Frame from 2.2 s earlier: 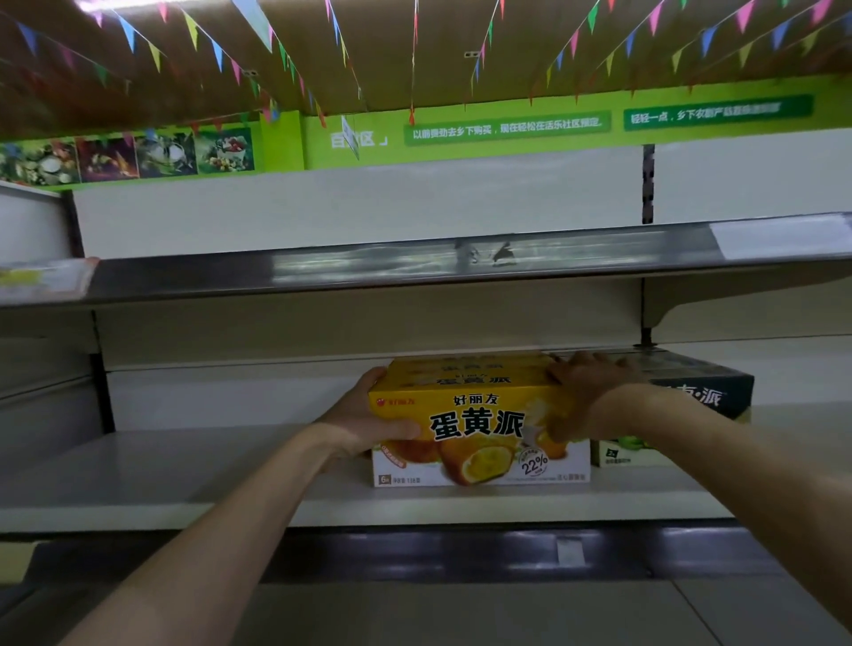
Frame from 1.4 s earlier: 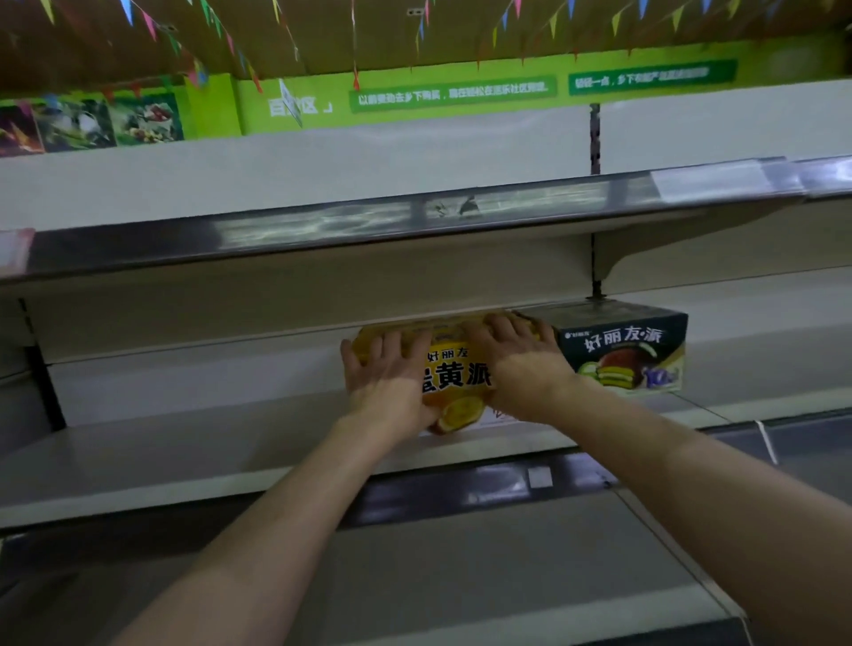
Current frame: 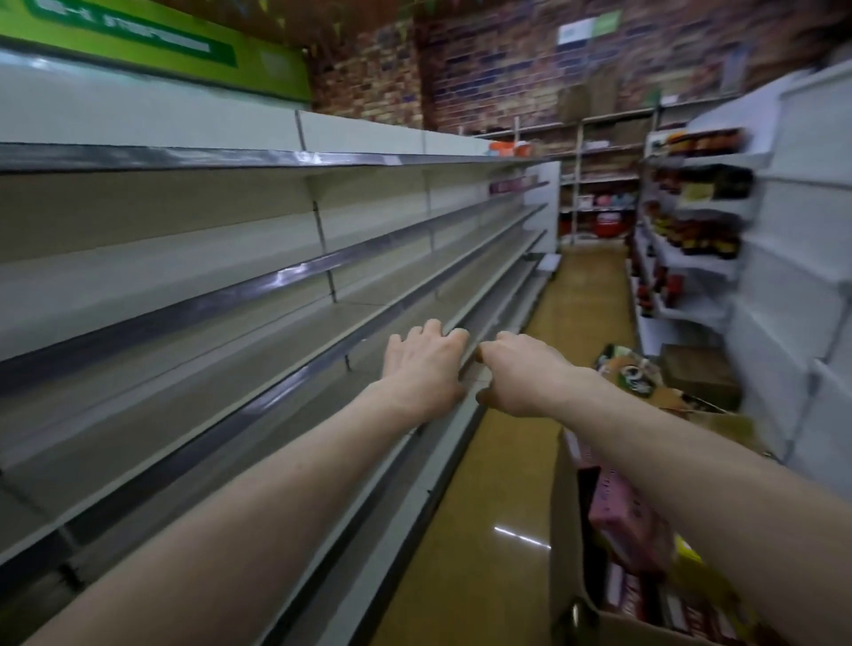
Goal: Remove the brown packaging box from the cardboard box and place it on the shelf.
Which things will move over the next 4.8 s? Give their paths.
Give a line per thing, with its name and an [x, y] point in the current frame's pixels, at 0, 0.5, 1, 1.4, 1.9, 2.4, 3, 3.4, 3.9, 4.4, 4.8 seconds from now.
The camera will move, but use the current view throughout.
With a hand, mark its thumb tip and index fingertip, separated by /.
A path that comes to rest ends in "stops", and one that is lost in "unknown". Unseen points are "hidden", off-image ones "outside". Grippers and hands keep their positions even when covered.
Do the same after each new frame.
brown chocolate cake box: hidden [672, 420] [678, 424] [687, 436] [681, 444] [694, 447] [679, 366] [638, 358] [566, 315] [454, 279] [308, 275]
left hand: [466, 380]/[463, 334] [602, 387]/[601, 346] [651, 416]/[640, 371] [670, 427]/[617, 391] [652, 430]/[619, 423] [662, 433]/[632, 433] [680, 400]/[675, 416] [608, 324]/[614, 341] [519, 305]/[514, 314] [380, 283]/[373, 289] [213, 283]/[214, 290]
right hand: [473, 388]/[477, 358] [648, 374]/[652, 356] [711, 409]/[722, 389] [735, 436]/[746, 404] [727, 442]/[744, 422] [736, 421]/[746, 412] [680, 374]/[687, 379] [669, 362]/[647, 347] [611, 313]/[607, 297] [490, 254]/[484, 252] [354, 241]/[353, 240]

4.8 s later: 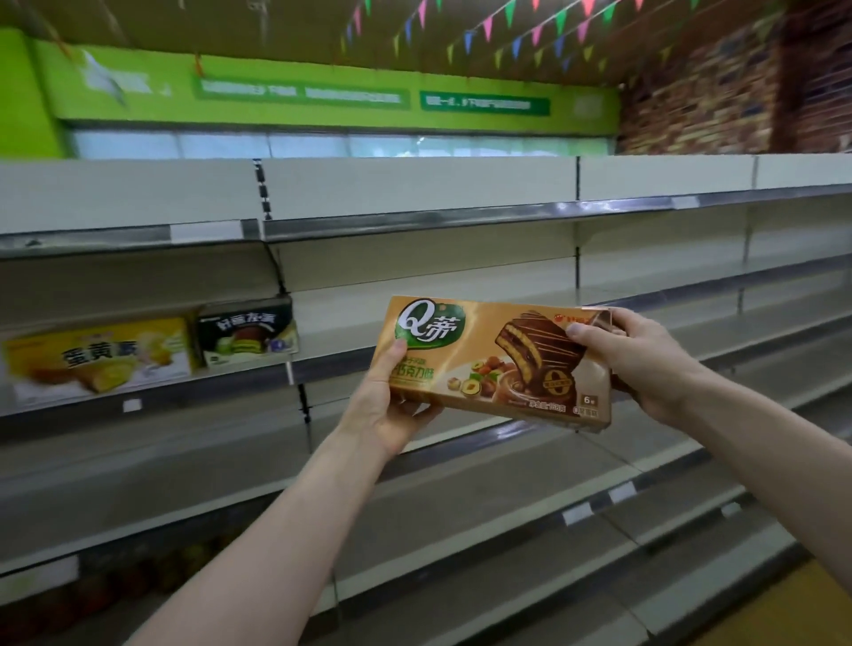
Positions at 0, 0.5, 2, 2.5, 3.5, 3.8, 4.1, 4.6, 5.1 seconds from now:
brown chocolate cake box: [495, 361] [366, 338] [367, 310] [352, 313] stops
left hand: [417, 346]/[420, 350] [299, 335]/[303, 343] [337, 324]/[329, 319] [322, 329]/[309, 323] [323, 322]/[309, 279] [332, 326]/[323, 286] [342, 327]/[325, 288] [377, 316]/[376, 305] [493, 365]/[496, 347]
right hand: [567, 327]/[569, 323] [421, 308]/[426, 304] [396, 296]/[393, 281] [385, 298]/[382, 281] [383, 293]/[375, 270] [365, 321]/[351, 307] [369, 320]/[356, 310] [397, 313]/[396, 311] [508, 363]/[513, 360]

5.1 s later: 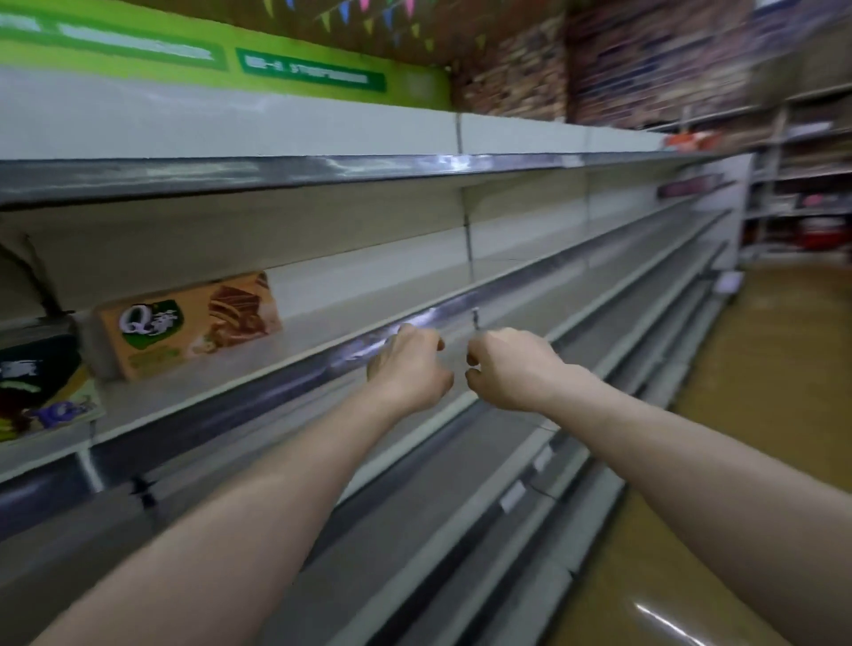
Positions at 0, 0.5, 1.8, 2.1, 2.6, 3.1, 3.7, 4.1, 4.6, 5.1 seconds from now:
brown chocolate cake box: hidden outside outside outside outside outside [599, 337] [382, 313] [254, 293] [231, 317]
left hand: [447, 370]/[441, 344] outside/[851, 401] outside outside outside outside/[817, 439] [479, 340]/[462, 342] [291, 330]/[287, 325] [184, 327]/[179, 323] [172, 339]/[143, 326]
right hand: [471, 365]/[470, 359] outside outside outside outside outside [627, 318]/[633, 312] [434, 293]/[453, 283] [302, 277]/[314, 263] [274, 305]/[273, 282]

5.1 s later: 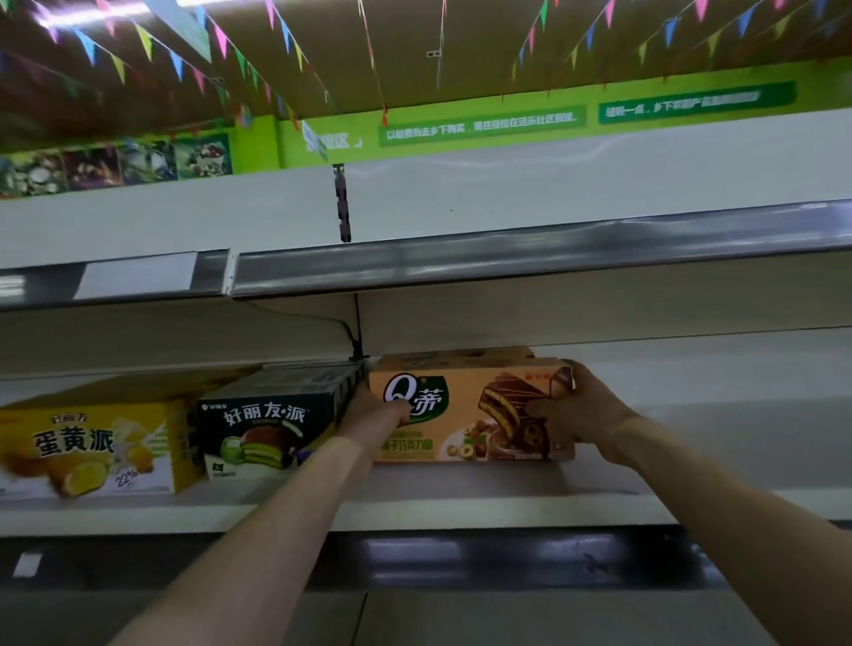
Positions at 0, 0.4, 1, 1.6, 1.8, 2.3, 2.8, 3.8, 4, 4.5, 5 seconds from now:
brown chocolate cake box: [471, 414] [466, 411] [453, 406] [454, 410] [436, 424] [399, 432] stops
left hand: [412, 418]/[403, 390] [422, 417]/[381, 343] [430, 422]/[422, 350] [442, 419]/[443, 351] [489, 427]/[492, 386] outside unknown
right hand: [529, 409]/[541, 374] [524, 413]/[535, 354] [498, 404]/[489, 341] [473, 435]/[464, 370] [525, 458]/[519, 412] outside unknown

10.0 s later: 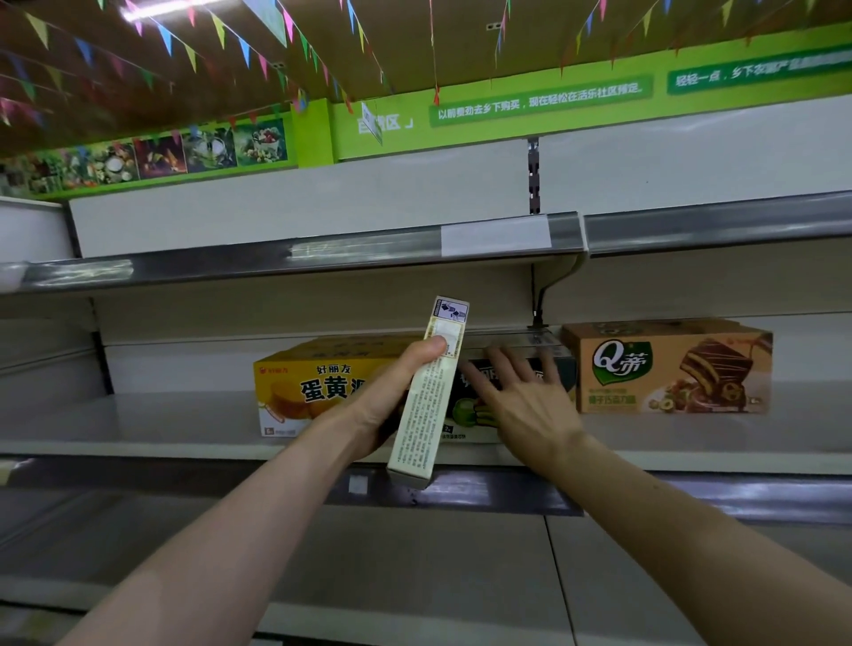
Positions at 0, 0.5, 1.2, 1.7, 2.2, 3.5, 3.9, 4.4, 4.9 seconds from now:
dark green matcha pie box: [430, 392] [462, 405] [521, 359] [513, 414] [509, 411] [509, 411] [509, 409] [501, 407] [501, 407]
dark green matcha pie box: [506, 397] [529, 421] [529, 421] [529, 421] [529, 421] hidden hidden hidden hidden
left hand: [448, 346]/[461, 385] [509, 371]/[487, 336] [472, 383]/[449, 346] [474, 423]/[441, 347] [490, 412]/[434, 359] [489, 432]/[496, 339] [493, 438]/[492, 345] [557, 451]/[550, 394] outside
right hand: [500, 409]/[462, 346] [537, 315]/[514, 353] [577, 368]/[569, 362] [560, 428]/[571, 421] [550, 427]/[562, 363] [544, 424]/[543, 331] [546, 427]/[525, 345] [611, 457]/[590, 412] outside

